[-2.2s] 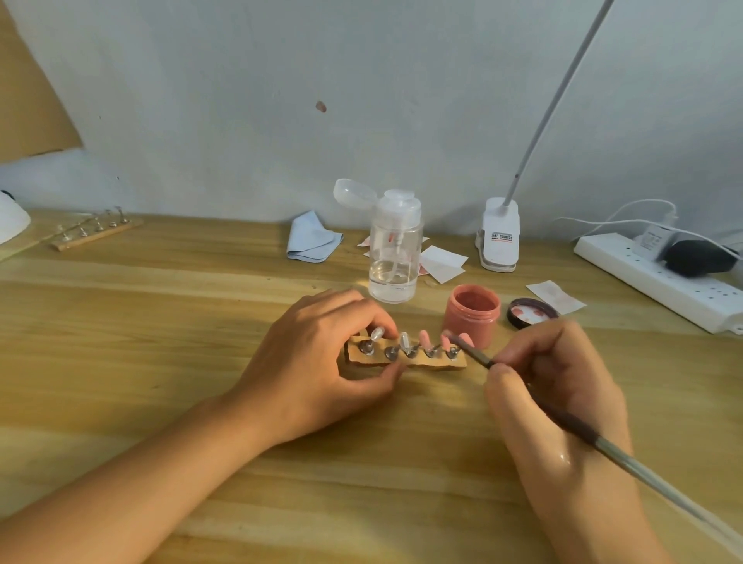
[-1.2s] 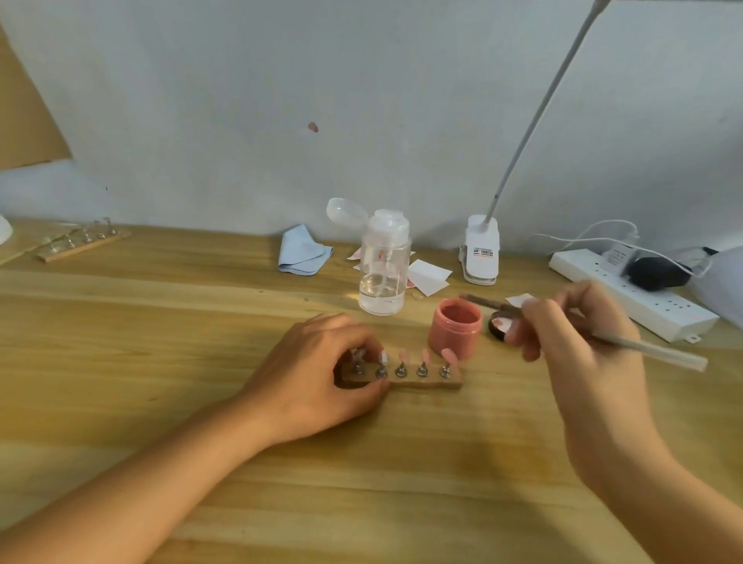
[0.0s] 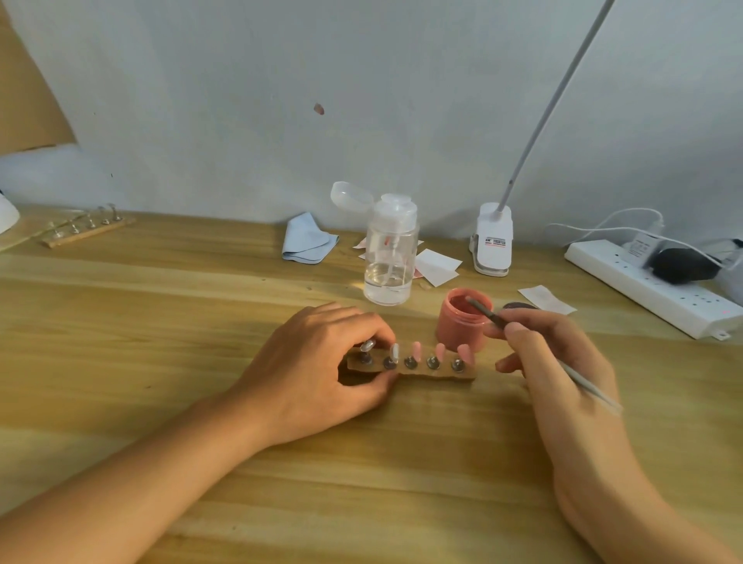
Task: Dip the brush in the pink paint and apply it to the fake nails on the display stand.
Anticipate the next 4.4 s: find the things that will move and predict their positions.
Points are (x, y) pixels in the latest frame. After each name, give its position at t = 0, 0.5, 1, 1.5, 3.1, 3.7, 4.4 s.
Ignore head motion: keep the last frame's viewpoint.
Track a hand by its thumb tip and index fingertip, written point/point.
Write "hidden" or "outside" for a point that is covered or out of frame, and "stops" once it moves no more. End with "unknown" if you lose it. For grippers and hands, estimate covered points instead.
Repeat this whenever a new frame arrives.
nail art brush: (543, 352) (552, 346) (571, 407) (557, 408) (566, 421) (576, 410) (547, 404)
right hand: (512, 325)/(501, 317) (529, 315)/(505, 309) (467, 348)/(483, 366) (454, 356)/(469, 377) (448, 386)/(462, 386) (476, 346)/(494, 350) (455, 358)/(474, 377)

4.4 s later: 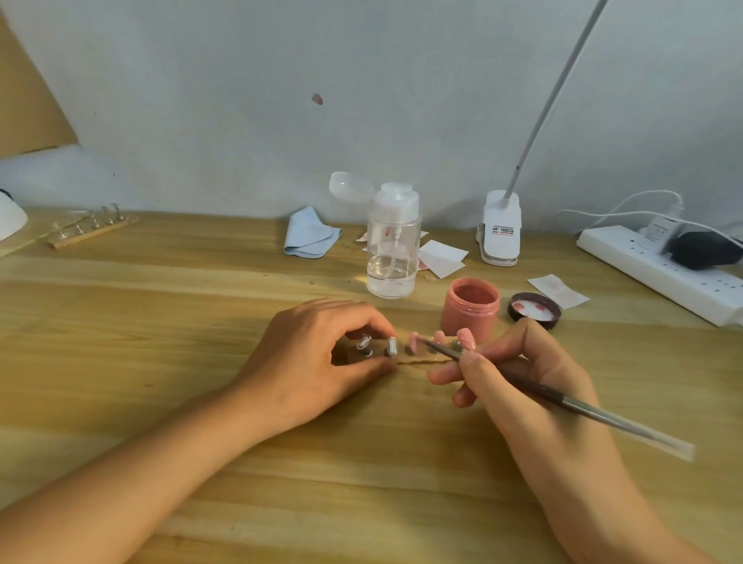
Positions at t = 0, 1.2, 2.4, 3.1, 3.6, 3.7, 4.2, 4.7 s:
nail art brush: (557, 398) (575, 405) (557, 416) (561, 414) (557, 412) (579, 412) (568, 408) (565, 414)
right hand: (459, 352)/(479, 371) (455, 359)/(486, 373) (445, 383)/(462, 373) (447, 381)/(464, 373) (441, 374)/(463, 366) (459, 364)/(480, 360) (454, 364)/(472, 363) (443, 377)/(468, 371)

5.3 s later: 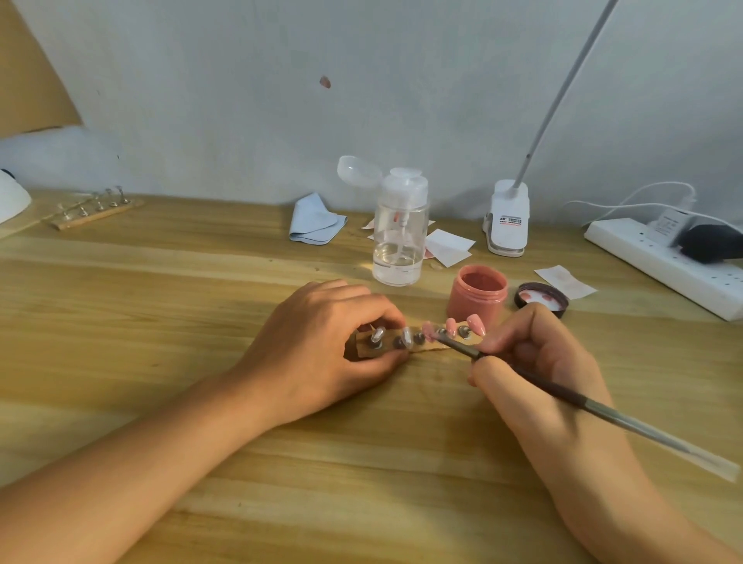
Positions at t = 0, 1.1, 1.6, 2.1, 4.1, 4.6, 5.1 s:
nail art brush: (584, 402) (596, 400) (594, 398) (594, 396) (606, 402) (588, 379) (597, 376)
right hand: (464, 371)/(482, 360) (462, 352)/(494, 354) (460, 357)/(488, 356) (476, 359)/(493, 361) (484, 316)/(506, 335) (481, 330)/(493, 328) (497, 330)/(521, 348)

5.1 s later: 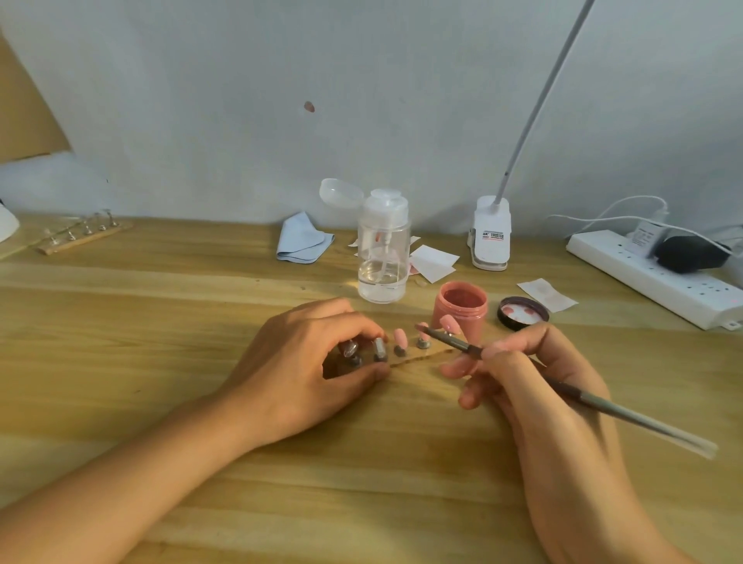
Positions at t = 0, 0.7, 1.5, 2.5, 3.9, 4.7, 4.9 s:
nail art brush: (569, 392) (546, 394) (560, 402) (578, 404) (558, 420) (579, 371) (535, 421)
right hand: (474, 348)/(496, 365) (446, 349)/(479, 367) (459, 362)/(478, 369) (454, 352)/(476, 364) (444, 371)/(474, 372) (507, 330)/(524, 320) (480, 371)/(483, 356)

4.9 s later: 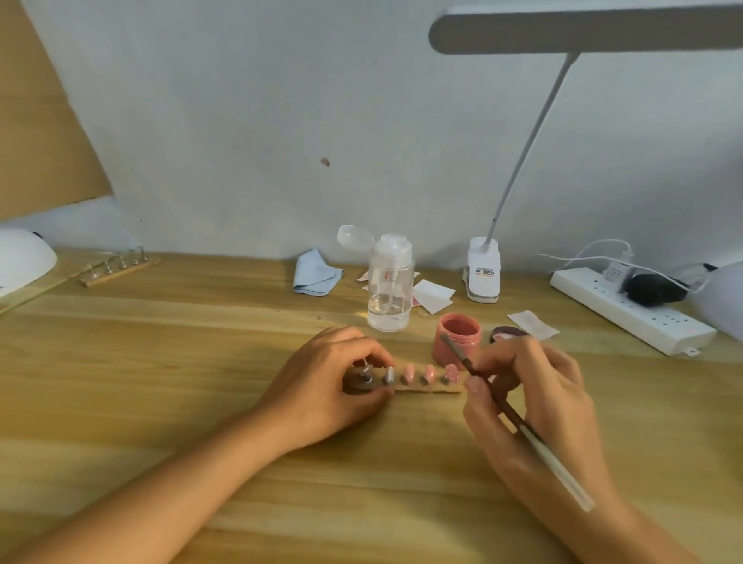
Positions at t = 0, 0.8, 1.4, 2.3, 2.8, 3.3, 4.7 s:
nail art brush: (518, 422) (520, 357) (544, 351) (549, 358) (526, 355) (533, 355) (557, 392)
right hand: (475, 383)/(477, 372) (492, 342)/(499, 326) (507, 338)/(511, 327) (514, 337)/(518, 338) (491, 339)/(499, 344) (494, 340)/(502, 347) (488, 355)/(492, 365)

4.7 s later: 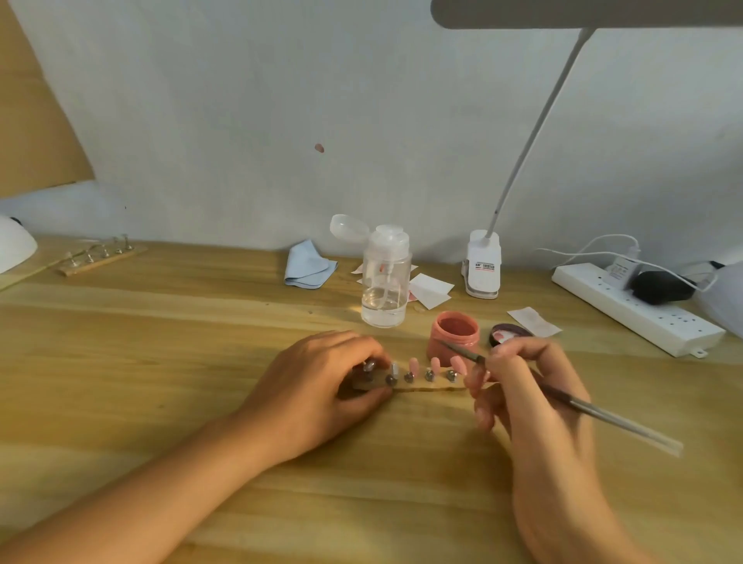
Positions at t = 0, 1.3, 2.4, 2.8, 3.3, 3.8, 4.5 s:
nail art brush: (563, 398) (527, 404) (532, 401) (529, 409) (527, 405) (514, 407) (521, 408)
right hand: (489, 356)/(493, 367) (457, 362)/(471, 382) (466, 363)/(471, 374) (454, 373)/(453, 369) (455, 363)/(466, 381) (436, 367)/(459, 384) (444, 367)/(464, 388)

